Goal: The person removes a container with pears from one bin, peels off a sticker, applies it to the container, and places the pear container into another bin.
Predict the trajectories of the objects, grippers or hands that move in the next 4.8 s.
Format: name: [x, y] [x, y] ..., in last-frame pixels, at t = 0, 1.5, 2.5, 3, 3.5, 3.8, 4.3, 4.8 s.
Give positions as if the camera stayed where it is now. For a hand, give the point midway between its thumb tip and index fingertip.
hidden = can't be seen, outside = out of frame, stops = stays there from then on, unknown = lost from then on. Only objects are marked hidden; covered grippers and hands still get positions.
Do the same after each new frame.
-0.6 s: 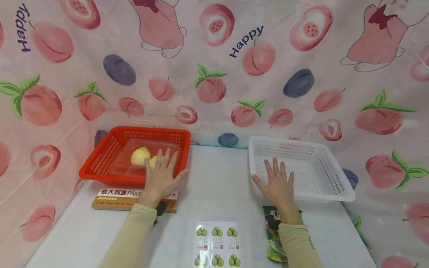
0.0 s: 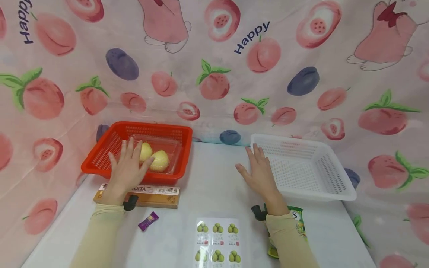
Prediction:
clear plastic container with two pears: [156, 155] [147, 153] [148, 153] [147, 152] [145, 151] [143, 151] [141, 148] [150, 135]
left hand: [149, 150] [89, 157] [92, 158] stops
right hand: [242, 156] [169, 146] [173, 150] [172, 150] [170, 148] [169, 146] [167, 140] [178, 128]

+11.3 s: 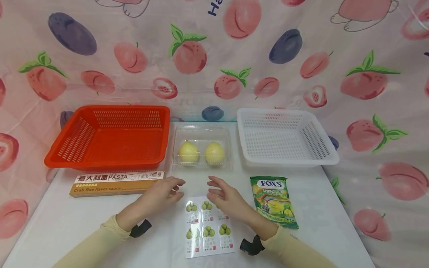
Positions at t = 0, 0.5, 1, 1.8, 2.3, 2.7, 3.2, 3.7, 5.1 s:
pear label sticker: [192, 212] [192, 212] [192, 212] [192, 212] [196, 212] [196, 212] [198, 210] [203, 190] [206, 139]
left hand: [185, 189] [189, 197] [189, 201] [192, 205] [196, 201] [196, 201] [191, 198] [197, 186] [203, 140]
right hand: [209, 185] [206, 196] [206, 199] [207, 199] [205, 204] [205, 206] [205, 205] [211, 188] [212, 136]

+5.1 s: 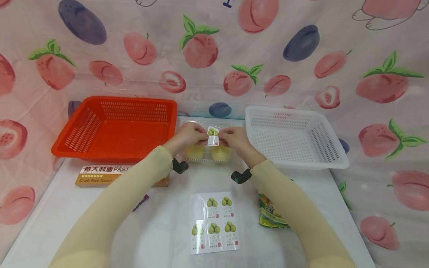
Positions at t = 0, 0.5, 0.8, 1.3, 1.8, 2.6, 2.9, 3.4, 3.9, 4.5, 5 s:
left hand: [210, 137] [208, 135] [207, 136] [205, 137] [206, 135] [181, 146] [182, 158] [185, 155] [185, 147] [186, 145] [188, 145]
right hand: [219, 134] [218, 134] [216, 134] [216, 135] [215, 135] [278, 125] [321, 129] [342, 142] [342, 148] [337, 150] [338, 151]

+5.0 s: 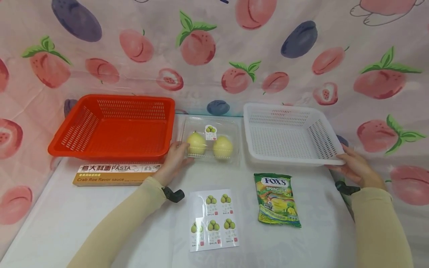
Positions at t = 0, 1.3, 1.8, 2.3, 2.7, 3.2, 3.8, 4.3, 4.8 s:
clear plastic container with two pears: [210, 139] [215, 120] [258, 109] [285, 115] [289, 123] [289, 128] [293, 133] [295, 136] hidden
pear label sticker: [211, 132] [215, 113] [260, 100] [288, 107] [291, 114] [292, 120] [295, 125] [297, 130] hidden
left hand: [186, 143] [193, 128] [232, 113] [261, 114] [268, 118] [265, 122] [269, 127] [272, 133] unknown

